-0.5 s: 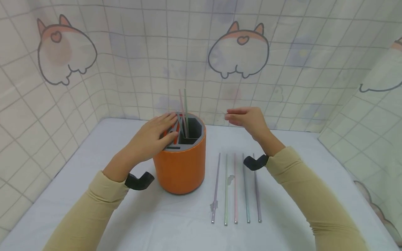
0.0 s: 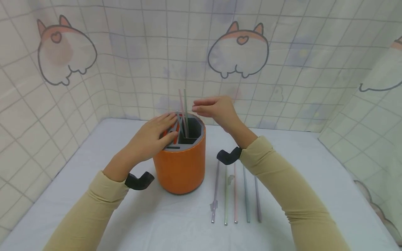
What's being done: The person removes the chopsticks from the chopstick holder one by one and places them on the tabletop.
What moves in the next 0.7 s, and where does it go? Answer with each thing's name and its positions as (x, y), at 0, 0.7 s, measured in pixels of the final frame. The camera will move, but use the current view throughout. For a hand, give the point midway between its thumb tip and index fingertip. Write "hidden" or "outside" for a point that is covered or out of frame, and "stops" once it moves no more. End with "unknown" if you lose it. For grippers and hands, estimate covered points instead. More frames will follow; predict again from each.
right hand: (193, 107) (189, 98)

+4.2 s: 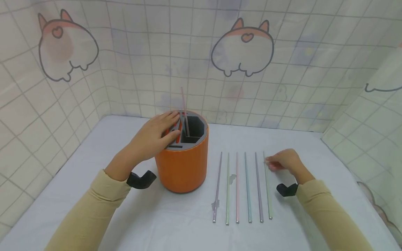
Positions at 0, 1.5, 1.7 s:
pale green chopstick: (268, 185) (271, 209) (271, 209)
right hand: (263, 158) (184, 105) (184, 102)

